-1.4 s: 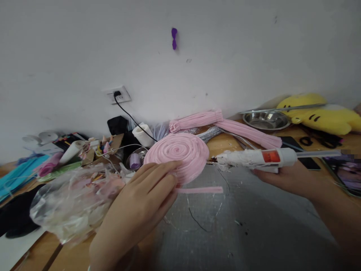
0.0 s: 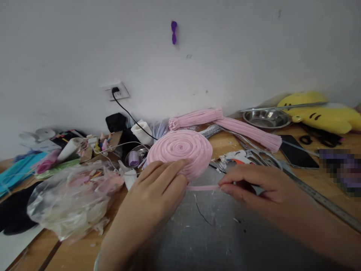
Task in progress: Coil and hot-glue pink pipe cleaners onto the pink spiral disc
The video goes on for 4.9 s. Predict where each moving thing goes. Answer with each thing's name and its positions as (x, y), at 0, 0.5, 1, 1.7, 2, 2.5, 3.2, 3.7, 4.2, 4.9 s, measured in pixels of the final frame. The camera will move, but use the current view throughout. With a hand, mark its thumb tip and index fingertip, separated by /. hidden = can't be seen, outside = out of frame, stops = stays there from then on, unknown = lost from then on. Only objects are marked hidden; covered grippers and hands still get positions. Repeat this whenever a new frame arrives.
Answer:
left hand: (183, 182)/(180, 188) (181, 181)/(182, 185) (183, 184)/(187, 186) (184, 180)/(182, 190) (187, 183)/(187, 188) (194, 184)/(194, 188) (196, 187)/(201, 184) (199, 190)/(201, 188) (198, 191)/(204, 187) (199, 189)/(205, 186)
right hand: (222, 186)/(220, 194) (222, 169)/(216, 172) (219, 166)/(213, 169) (222, 170)/(215, 174) (220, 162)/(213, 164) (217, 158)/(211, 160) (213, 157)/(225, 160) (213, 161)/(213, 167) stops

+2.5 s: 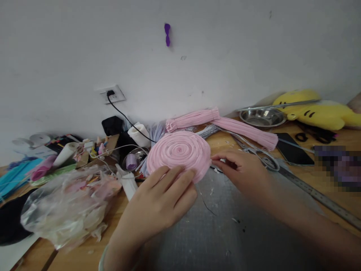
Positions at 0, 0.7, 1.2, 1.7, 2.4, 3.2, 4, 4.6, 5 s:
pink spiral disc on wire frame: (179, 157) (179, 158) (180, 160) (180, 160) (180, 161) (178, 164) (177, 167) (177, 170) (179, 168)
left hand: (190, 186)/(190, 190) (192, 189)/(198, 185) (195, 192)/(198, 190) (195, 193)/(201, 188) (195, 191)/(202, 188) (191, 192)/(197, 188) (185, 192)/(204, 162) outside/(166, 200) (51, 196)/(144, 179)
right hand: (213, 159)/(208, 160) (209, 158)/(221, 161) (210, 162)/(210, 168) (210, 161)/(211, 168) (211, 161)/(212, 167) (209, 164)/(210, 169) (209, 166)/(211, 173) (207, 170)/(214, 178) (210, 166)/(216, 174)

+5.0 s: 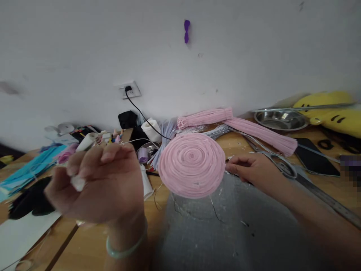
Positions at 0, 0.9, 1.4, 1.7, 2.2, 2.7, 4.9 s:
pink spiral disc on wire frame: (192, 164) (194, 162) (195, 160) (194, 158) (195, 156) (195, 161) (204, 172)
small white scrap: (78, 182) (70, 188) (133, 188) hidden hidden hidden hidden
left hand: (89, 176)/(161, 170) (60, 178)/(64, 178) (150, 185)/(147, 191) unknown
right hand: (223, 166)/(229, 174) (225, 163)/(229, 171) (225, 164)/(236, 172) (227, 163)/(238, 172) (225, 161)/(238, 171) (229, 167)/(238, 175) outside

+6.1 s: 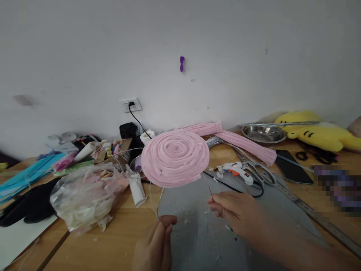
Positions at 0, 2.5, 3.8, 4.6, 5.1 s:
pink spiral disc on wire frame: (175, 157) (177, 171) (179, 165) stops
pair of pink pipe cleaners: hidden (225, 179) (238, 212) stops
right hand: (215, 203)/(209, 214) (249, 134)/(245, 142) (198, 199)/(204, 198) (196, 194)/(203, 206) (198, 192)/(206, 205)

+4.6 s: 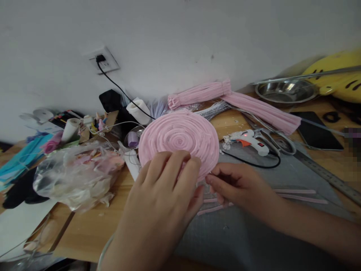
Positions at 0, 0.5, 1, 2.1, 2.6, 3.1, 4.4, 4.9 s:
pink spiral disc on wire frame: (179, 146) (180, 145) (179, 147) (183, 140) (171, 164) (141, 159) (155, 146) (157, 143)
left hand: (194, 182)/(196, 172) (197, 186)/(197, 177) (190, 204)/(181, 177) (202, 177)/(211, 161) (200, 213)/(215, 174) (172, 188)/(171, 181) outside unknown
right hand: (204, 178)/(214, 192) (206, 176)/(218, 191) (206, 177)/(217, 192) (209, 171)/(220, 185) (220, 190)/(239, 210) (194, 178)/(214, 201) (198, 158)/(219, 180) (200, 153)/(218, 173)

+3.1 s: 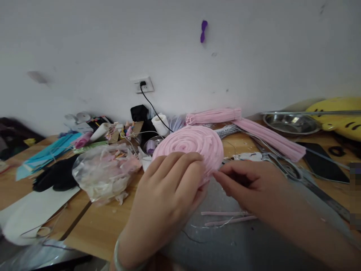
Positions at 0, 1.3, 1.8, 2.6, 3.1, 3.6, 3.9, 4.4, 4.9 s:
pink spiral disc on wire frame: (189, 153) (193, 148) (194, 146) (198, 140) (197, 144) (198, 138) (197, 140) stops
left hand: (202, 178)/(203, 172) (210, 258)/(231, 258) unknown
right hand: (216, 174)/(230, 193) (219, 162)/(233, 180) (220, 158)/(233, 175) (222, 149)/(235, 166) (221, 151)/(233, 166) (223, 148)/(234, 163) (222, 147)/(232, 162) (221, 149)/(231, 163) (221, 149)/(232, 163)

